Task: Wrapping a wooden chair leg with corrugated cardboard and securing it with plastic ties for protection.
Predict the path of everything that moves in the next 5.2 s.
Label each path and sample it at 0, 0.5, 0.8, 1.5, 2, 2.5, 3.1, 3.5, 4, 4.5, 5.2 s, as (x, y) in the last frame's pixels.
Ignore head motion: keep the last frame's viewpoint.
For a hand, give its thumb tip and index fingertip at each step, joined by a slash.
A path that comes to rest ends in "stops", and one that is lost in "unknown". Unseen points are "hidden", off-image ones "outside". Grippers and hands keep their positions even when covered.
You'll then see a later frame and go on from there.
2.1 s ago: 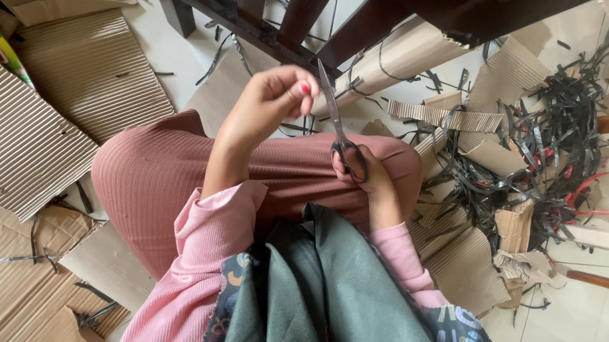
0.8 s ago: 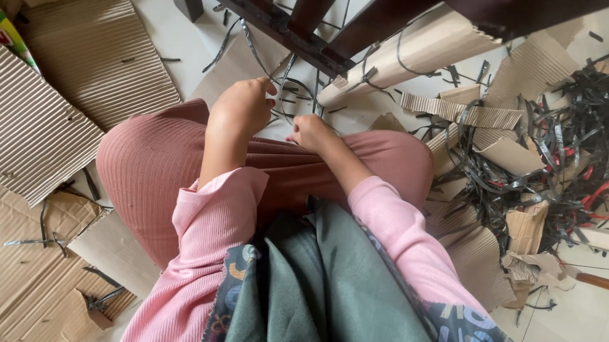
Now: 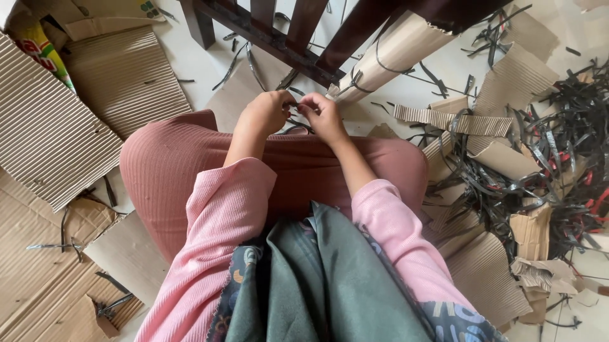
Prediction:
black-handled scissors: hidden hidden hidden (278, 142) (278, 142) (278, 142) (282, 138) (284, 138) (289, 135) (289, 135) (340, 126)
black plastic tie strip: (297, 105) (300, 114) (295, 120) (302, 110) (301, 113) (303, 109) (296, 93) (299, 86) (291, 89) (290, 89) (302, 69)
left hand: (286, 114)/(292, 104) (287, 112)/(294, 109) (288, 103)/(294, 99) (288, 101)/(295, 94) (293, 107)/(298, 101) (299, 97)/(306, 96) (294, 60)/(294, 90) (281, 74)/(297, 68) (279, 76)/(296, 79) (279, 78)/(296, 79) (272, 57)/(284, 45)
right hand: (298, 105)/(298, 102) (293, 140)/(299, 134) (284, 160)/(288, 154) (290, 148)/(285, 134) (287, 154)/(286, 134) (287, 150)/(284, 132) (288, 143)/(296, 135) (294, 142)/(294, 134) (305, 113)/(310, 118) (306, 130)/(298, 130) (343, 144)/(358, 118)

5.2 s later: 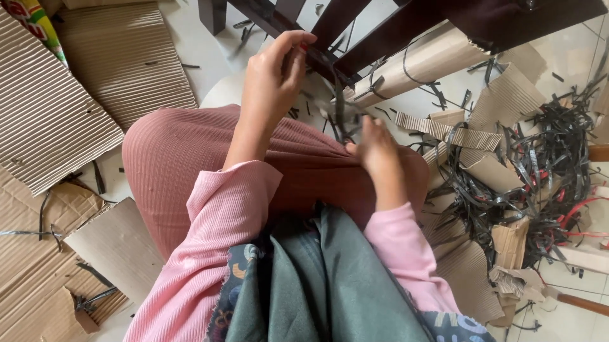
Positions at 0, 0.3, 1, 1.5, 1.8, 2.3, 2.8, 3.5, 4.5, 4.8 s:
black-handled scissors: (347, 128) (359, 105) (412, 183) (402, 162) (429, 156) (372, 215) (444, 169) (427, 181) (403, 167) (405, 162)
black plastic tie strip: (328, 68) (325, 57) (305, 51) (349, 87) (372, 116) (344, 150) (395, 180) (388, 155) (386, 107) (381, 114)
long black plastic strip: hidden hidden hidden hidden (299, 95) (308, 172) (317, 198) (313, 208) (325, 206) (333, 207)
left hand: (300, 53)/(313, 42) (293, 43)/(311, 28) (290, 26)/(299, 25) (309, 95)/(329, 90) (339, 194)/(355, 204) (350, 86)/(359, 69) (371, 194)/(378, 215) (387, 126)/(385, 120) (358, 99)/(378, 77) (365, 104)/(391, 92)
right hand: (348, 146)/(365, 122) (370, 132)/(388, 119) (408, 214)/(403, 203) (396, 209)/(368, 185) (408, 160)/(404, 153) (344, 262)/(351, 251) (412, 166)/(398, 166) (381, 192)/(390, 194) (412, 203)/(385, 217) (418, 198)/(367, 195)

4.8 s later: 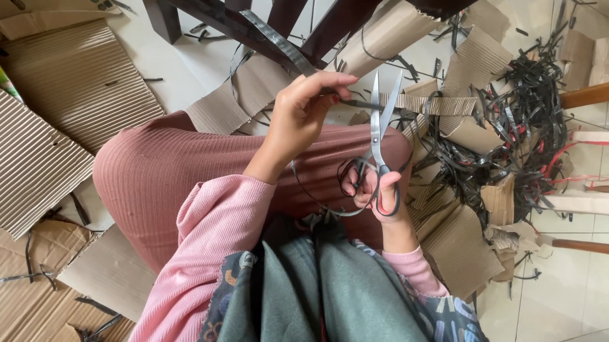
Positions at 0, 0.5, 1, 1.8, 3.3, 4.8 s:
black-handled scissors: (377, 147) (364, 170) (300, 139) (228, 108) stops
black plastic tie strip: (350, 102) (325, 90) (301, 66) (311, 58) (333, 82) (343, 82)
long black plastic strip: (319, 201) (317, 169) (313, 174) (314, 148) hidden hidden
left hand: (332, 95)/(353, 80) (314, 83)/(332, 62) (313, 79)/(306, 48) (311, 78)/(316, 68) (331, 90)/(327, 92) (336, 97)/(338, 89)
right hand: (400, 178)/(353, 182) (388, 194)/(359, 213) (303, 140)/(329, 141) (324, 121)/(321, 121) (343, 80)/(346, 70) (347, 87)/(353, 78)

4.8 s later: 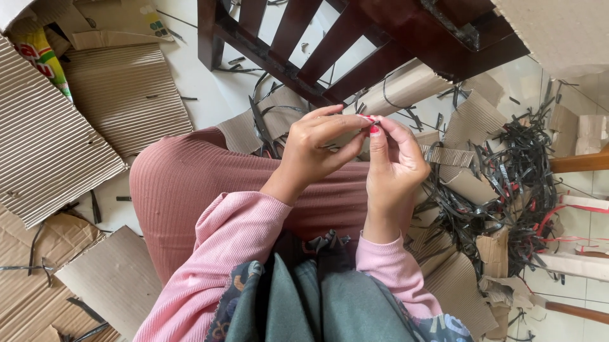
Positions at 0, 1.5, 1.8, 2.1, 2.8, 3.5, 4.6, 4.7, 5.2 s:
black plastic tie strip: (374, 122) (371, 123) (370, 125) (370, 124) (369, 125) (369, 127) (373, 134) (372, 134) (368, 139)
left hand: (365, 133)/(370, 126) (366, 131)/(371, 128) (364, 131)/(366, 127) (364, 130)/(368, 127) (364, 127)/(364, 122) (364, 134)/(362, 129) (369, 135)/(374, 113) (369, 136)/(375, 112) (364, 132)/(366, 128)
right hand: (377, 126)/(382, 119) (375, 128)/(377, 121) (375, 129)/(377, 124) (374, 127)/(376, 122) (379, 129)/(380, 127) (374, 131)/(374, 127) (377, 136)/(383, 128) (375, 134)/(378, 127) (374, 129)/(374, 135)

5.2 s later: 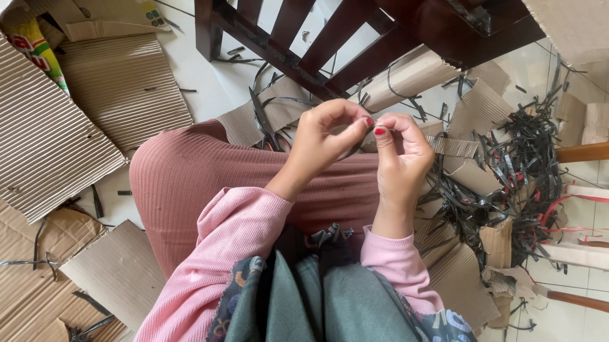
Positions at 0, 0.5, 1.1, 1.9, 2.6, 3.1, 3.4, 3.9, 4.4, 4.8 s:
black plastic tie strip: (371, 131) (365, 139) (381, 148) (383, 146) (388, 146) (369, 126) (363, 121) (342, 122) (335, 124) (333, 122)
thin black plastic strip: hidden (317, 104) (351, 159) (333, 99) (305, 125) (291, 107) (297, 99) stops
left hand: (367, 124)/(369, 120) (300, 73)/(302, 69) (348, 154)/(349, 146) (327, 99)/(330, 117) (319, 142)/(305, 133) (320, 137)/(295, 128) (343, 138)/(331, 108) (343, 147)/(339, 110) (333, 142)/(328, 119) (330, 135)/(324, 115)
right hand: (377, 120)/(377, 127) (414, 131)/(408, 133) (385, 133)/(388, 139) (371, 140)/(382, 152) (404, 144)/(403, 137) (375, 139)/(373, 132) (363, 129)/(366, 121) (336, 127)/(360, 108) (334, 124)/(365, 108) (336, 120)/(364, 104)

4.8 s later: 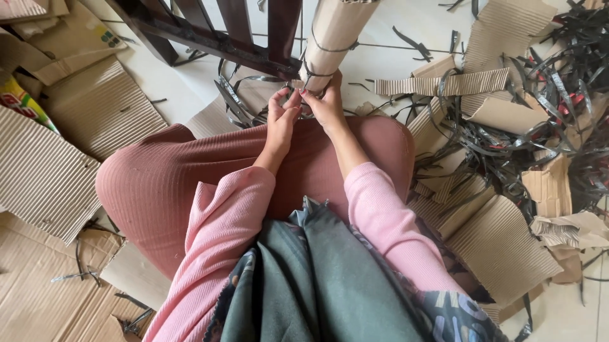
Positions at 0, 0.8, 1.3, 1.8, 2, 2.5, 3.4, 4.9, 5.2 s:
black-handled scissors: (234, 103) (234, 103) (234, 103) (234, 103) (215, 122) (229, 124) stops
black plastic tie strip: (299, 93) (297, 88) (305, 80) (277, 101) (285, 100) (293, 95) (307, 95) (315, 102) (315, 97)
left hand: (298, 109)/(288, 88) (293, 88)/(291, 73) (303, 76)/(301, 70) (236, 59)/(207, 48) (255, 107)/(250, 93) (279, 75)/(258, 66) (305, 101)/(300, 97) (319, 91)/(316, 94) (322, 90)/(319, 93)
right hand: (301, 90)/(330, 62) (305, 88)/(326, 70) (310, 84)/(326, 65) (301, 89)/(304, 86) (306, 88)/(319, 71) (314, 85)/(327, 67) (327, 87)/(323, 89) (318, 107)/(313, 104) (315, 103)/(312, 95)

